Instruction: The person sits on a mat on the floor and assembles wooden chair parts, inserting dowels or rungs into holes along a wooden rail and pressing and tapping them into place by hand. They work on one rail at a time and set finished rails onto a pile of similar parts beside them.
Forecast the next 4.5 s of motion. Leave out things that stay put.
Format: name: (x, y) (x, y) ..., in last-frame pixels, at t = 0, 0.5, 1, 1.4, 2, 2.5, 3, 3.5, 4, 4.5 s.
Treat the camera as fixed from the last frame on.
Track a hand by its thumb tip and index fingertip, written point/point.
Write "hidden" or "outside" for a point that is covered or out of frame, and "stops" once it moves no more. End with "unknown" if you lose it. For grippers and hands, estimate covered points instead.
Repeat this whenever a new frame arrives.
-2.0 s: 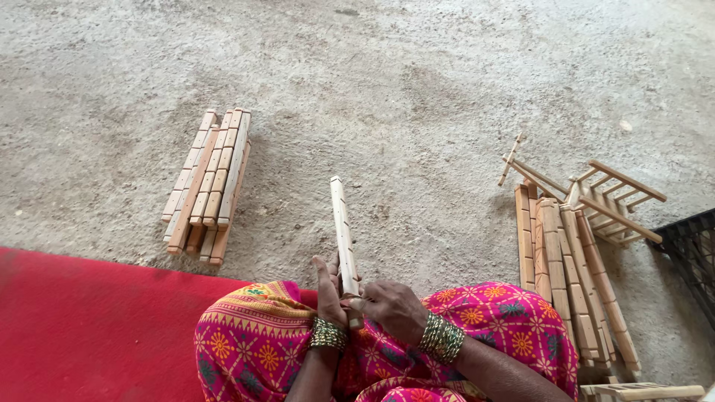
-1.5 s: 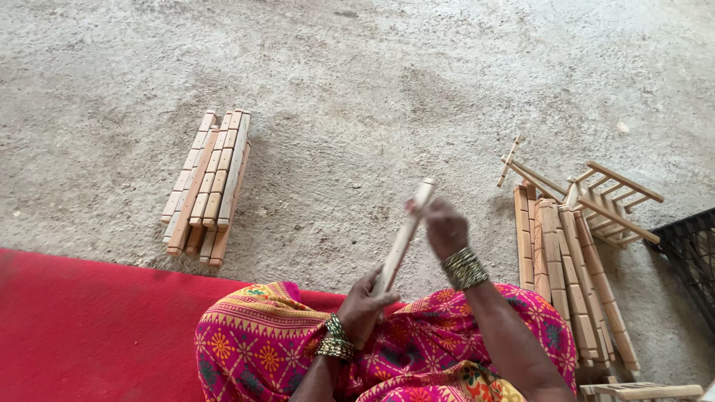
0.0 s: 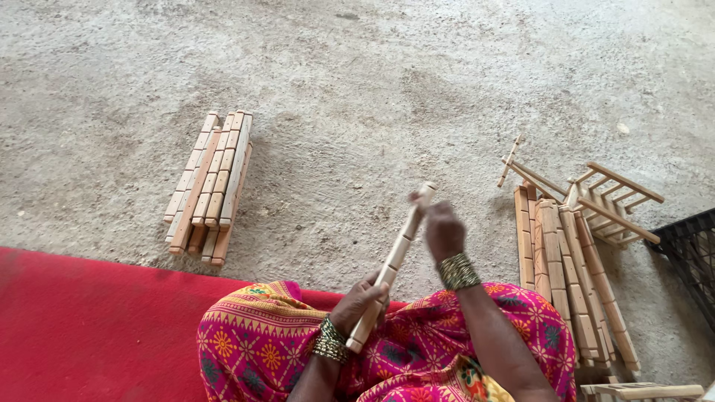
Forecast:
grooved wooden rail: (391, 266) (399, 276) (353, 253) (384, 262) (405, 277) (399, 276) (394, 272) (384, 266) (370, 258) (366, 239)
small folded sandpaper piece: (416, 199) (441, 191) (341, 291) (395, 213) (463, 188) (450, 191) (453, 192) (413, 202) (363, 249) (363, 271)
left hand: (386, 286)/(394, 273) (388, 284)/(400, 293) (351, 270)/(366, 261) (365, 272)/(388, 279) (381, 287)/(402, 298) (384, 286)/(397, 294) (379, 284)/(403, 287) (369, 273)/(396, 276) (353, 262)/(376, 284) (351, 242)/(378, 247)
right hand: (427, 202)/(425, 203) (449, 199)/(447, 190) (355, 294)/(346, 290) (403, 219)/(403, 218) (473, 203)/(469, 187) (467, 201)/(457, 192) (458, 205)/(453, 193) (426, 214)/(420, 205) (385, 258)/(368, 251) (369, 270)/(369, 266)

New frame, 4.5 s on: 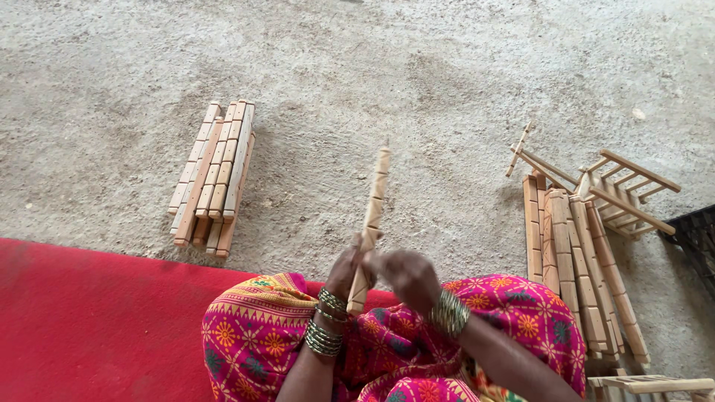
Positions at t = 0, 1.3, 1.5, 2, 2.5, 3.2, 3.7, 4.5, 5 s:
grooved wooden rail: (371, 230) (401, 247) (402, 247) (405, 250) (353, 220) (372, 221) (399, 245) (399, 243) (383, 243)
small folded sandpaper piece: (368, 262) (459, 163) (456, 161) (462, 162) (355, 255) (360, 246) (446, 163) (452, 162) (380, 224)
left hand: (356, 233)/(383, 237) (390, 283)/(392, 249) (390, 281)/(392, 250) (392, 287)/(395, 253) (342, 234)/(349, 226) (342, 229)/(369, 230) (380, 245)/(394, 241) (383, 253)/(393, 242) (384, 269)/(381, 255)
right hand: (374, 262)/(374, 257) (475, 176)/(470, 165) (465, 177)/(464, 170) (476, 173)/(475, 164) (367, 261)/(361, 258) (378, 252)/(373, 247) (451, 171)/(451, 170) (461, 174)/(458, 169) (391, 230)/(385, 222)

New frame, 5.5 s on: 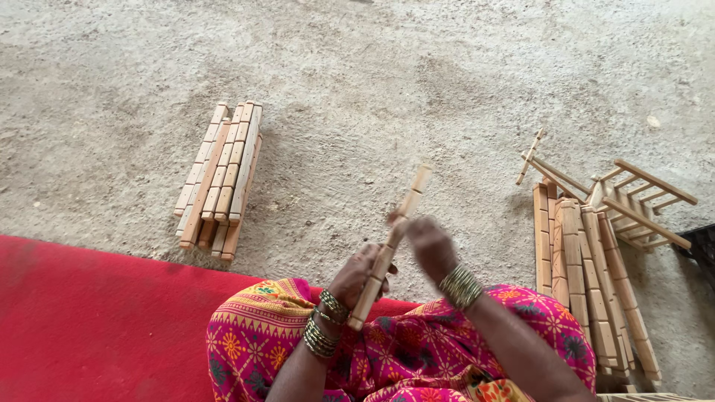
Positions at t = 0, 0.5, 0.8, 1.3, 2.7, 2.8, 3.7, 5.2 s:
grooved wooden rail: (389, 248) (378, 235) (403, 259) (399, 259) (354, 237) (361, 242) (386, 255) (393, 255)
small folded sandpaper piece: (395, 218) (374, 245) (452, 176) (408, 207) (346, 297) (354, 291) (386, 230) (418, 208)
left hand: (375, 250)/(381, 256) (370, 238)/(381, 255) (392, 260)/(402, 251) (395, 276)/(396, 264) (347, 231)/(358, 234) (356, 236)/(367, 239) (383, 258)/(388, 244) (385, 276)/(377, 235)
right hand: (405, 226)/(405, 225) (388, 246)/(387, 246) (463, 186)/(461, 181) (422, 211)/(420, 210) (366, 312)/(354, 302) (364, 294)/(358, 289) (394, 238)/(393, 234) (426, 209)/(424, 208)

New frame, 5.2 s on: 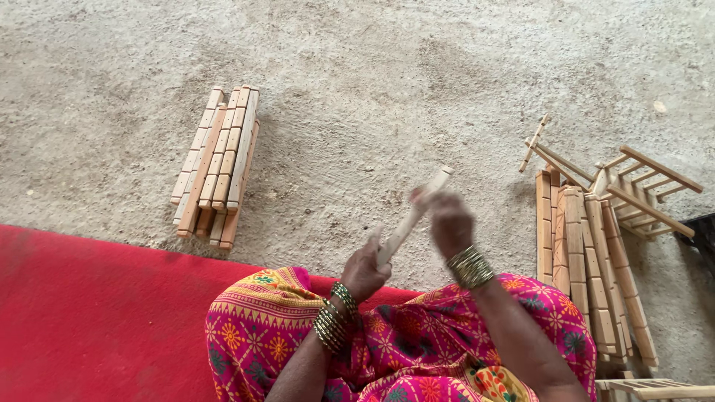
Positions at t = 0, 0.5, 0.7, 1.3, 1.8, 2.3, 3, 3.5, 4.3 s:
grooved wooden rail: (393, 243) (396, 243) (408, 240) (373, 233) (398, 252) (369, 239) (363, 237) (358, 238) (384, 255)
small folded sandpaper piece: (419, 195) (425, 191) (488, 165) (365, 237) (474, 161) (359, 254) (373, 229) (353, 261) (394, 211)
left hand: (385, 264)/(377, 223) (385, 268)/(373, 219) (394, 271)/(396, 236) (367, 233)/(378, 236) (384, 244)/(403, 258) (363, 233)/(376, 240) (358, 226)/(370, 232) (356, 234)/(368, 231) (387, 244)/(393, 247)
right hand: (426, 197)/(425, 196) (440, 191)/(440, 193) (500, 172)/(499, 168) (382, 246)/(380, 245) (485, 175)/(485, 164) (372, 261)/(365, 254) (395, 244)/(383, 231) (366, 267)/(366, 266) (411, 211)/(411, 215)

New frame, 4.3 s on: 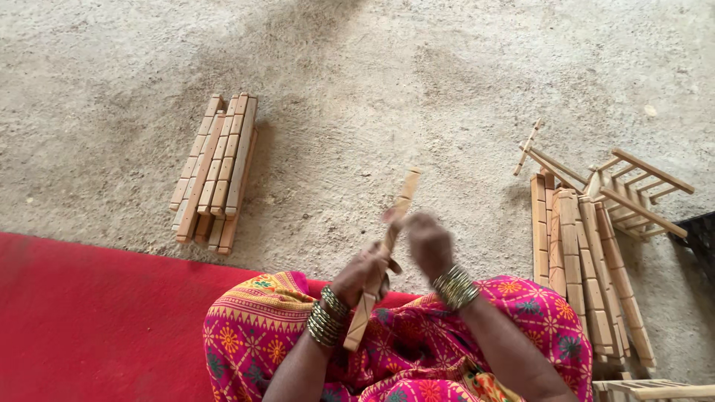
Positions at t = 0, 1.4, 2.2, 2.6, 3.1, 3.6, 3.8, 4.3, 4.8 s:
grooved wooden rail: (382, 259) (392, 258) (402, 260) (371, 237) (378, 237) (401, 252) (384, 233) (377, 232) (410, 241)
small folded sandpaper piece: (391, 216) (425, 191) (440, 170) (376, 224) (382, 221) (436, 186) (401, 216) (388, 238) (453, 167)
left hand: (385, 249)/(390, 251) (389, 277)/(388, 242) (388, 253)/(412, 266) (378, 237)/(383, 238) (372, 231)/(387, 248) (402, 256)/(403, 255) (383, 240)/(382, 248) (379, 241)/(373, 243) (403, 274)/(395, 251)
right hand: (408, 215)/(409, 219) (430, 198)/(429, 197) (457, 180)/(449, 173) (393, 222)/(386, 222) (396, 220)/(394, 220) (440, 197)/(436, 189) (408, 228)/(399, 221) (396, 245)/(388, 241) (468, 177)/(462, 169)

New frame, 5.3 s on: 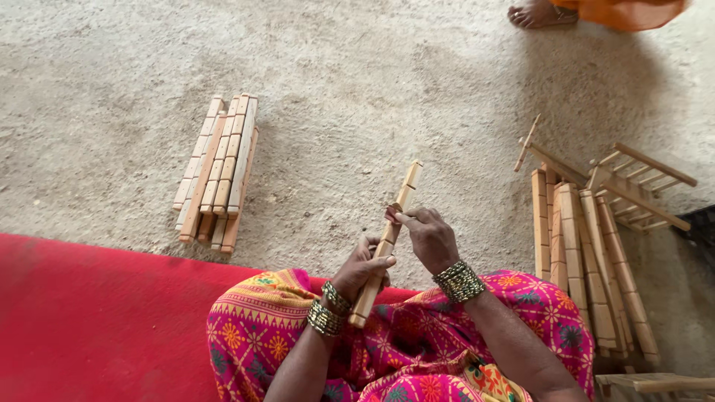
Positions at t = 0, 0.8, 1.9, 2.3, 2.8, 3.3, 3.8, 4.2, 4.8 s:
grooved wooden rail: (387, 243) (371, 234) (389, 230) (382, 224) (570, 102) (628, 226) (640, 261) (616, 260) (616, 260)
small folded sandpaper piece: (393, 212) (346, 282) (407, 216) (392, 231) hidden hidden hidden hidden (437, 245)
left hand: (390, 256)/(382, 242) (366, 237)/(377, 232) (385, 249)/(390, 225) (379, 242)/(373, 223) (393, 251)/(375, 225) (395, 263)/(387, 240) (394, 268)/(387, 245) (400, 268)/(394, 247) (303, 220)/(296, 204)
right hand: (405, 224)/(398, 218) (363, 300)/(353, 289) (415, 223)/(402, 217) (392, 230)/(383, 233) (525, 143)/(543, 148) (609, 236)/(655, 243) (623, 276)/(647, 287) (639, 228)/(643, 232) (448, 239)/(440, 245)

